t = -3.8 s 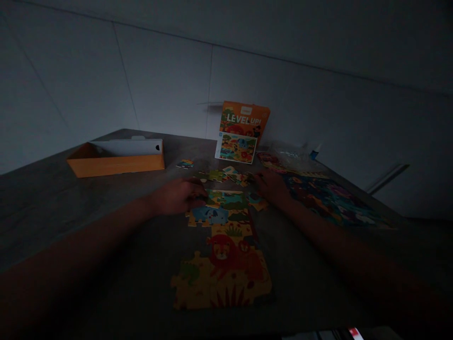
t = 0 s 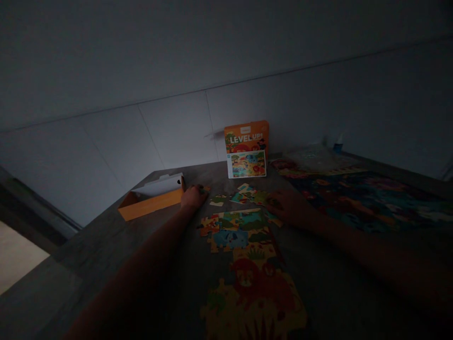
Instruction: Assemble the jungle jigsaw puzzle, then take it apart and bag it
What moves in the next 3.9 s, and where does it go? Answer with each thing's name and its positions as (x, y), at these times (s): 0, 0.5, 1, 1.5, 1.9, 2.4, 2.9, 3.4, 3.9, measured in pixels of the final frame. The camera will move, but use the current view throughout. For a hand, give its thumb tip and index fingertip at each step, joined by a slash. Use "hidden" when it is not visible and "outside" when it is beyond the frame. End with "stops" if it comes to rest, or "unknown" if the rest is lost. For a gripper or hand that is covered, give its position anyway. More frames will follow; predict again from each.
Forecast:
yellow and blue puzzle piece: (204, 189) (203, 200) (243, 212) (244, 221) (205, 208) (208, 208) (214, 194) (219, 202) (221, 204)
green and yellow puzzle piece: (260, 197) (260, 197) (260, 197) (260, 197) (260, 197) (260, 197) (263, 198) (264, 197) (270, 183)
left hand: (206, 193)/(203, 189) (203, 207)/(199, 200) (246, 219)/(246, 231) (242, 238)/(240, 210) (205, 226)/(199, 206) (208, 224)/(201, 205) (210, 205)/(208, 188) (214, 211)/(213, 197) (213, 210)/(214, 198)
right hand: (267, 206)/(267, 202) (268, 207)/(269, 205) (247, 233)/(242, 200) (246, 236)/(244, 210) (254, 221)/(251, 211) (261, 211)/(258, 206) (261, 205)/(262, 194) (261, 201)/(265, 192) (268, 189)/(275, 190)

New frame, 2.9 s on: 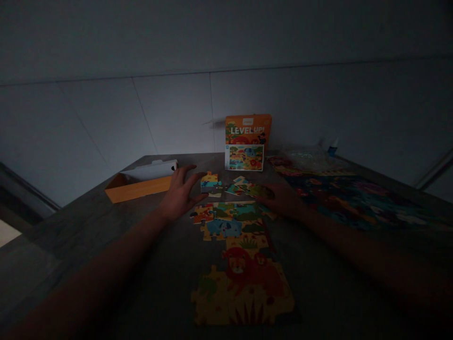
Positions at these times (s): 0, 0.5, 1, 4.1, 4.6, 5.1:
yellow and blue puzzle piece: (210, 182) (214, 191) stops
green and yellow puzzle piece: (258, 191) (259, 190) (267, 177) (267, 190) stops
left hand: (206, 193)/(205, 175) (208, 199)/(209, 186) (207, 198)/(209, 186) unknown
right hand: (256, 197)/(258, 187) (256, 194)/(261, 185) (265, 182)/(271, 184) unknown

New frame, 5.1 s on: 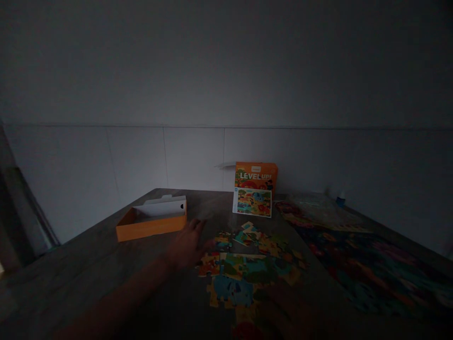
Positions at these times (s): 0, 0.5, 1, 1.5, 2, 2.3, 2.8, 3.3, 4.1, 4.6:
yellow and blue puzzle piece: (224, 240) (222, 238) (223, 282) (211, 261) hidden hidden hidden hidden hidden hidden
yellow patterned puzzle piece: hidden hidden hidden hidden hidden hidden (253, 228) (256, 228) (257, 233) (264, 242)
left hand: (213, 242)/(208, 223) (221, 247)/(215, 236) (221, 285)/(213, 271) (212, 254)/(207, 253) (224, 251)/(222, 236) (228, 260)/(229, 244) (226, 258)/(225, 245) stops

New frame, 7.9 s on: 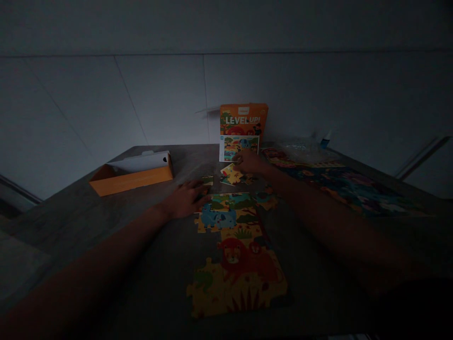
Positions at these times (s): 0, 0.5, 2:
yellow, red and white puzzle piece: (231, 174) (224, 171) (219, 184)
left hand: (210, 197)/(211, 190) (212, 183)/(209, 170) (208, 188)/(210, 185)
right hand: (234, 169)/(232, 162) (227, 164)/(221, 160) (232, 185)/(226, 182)

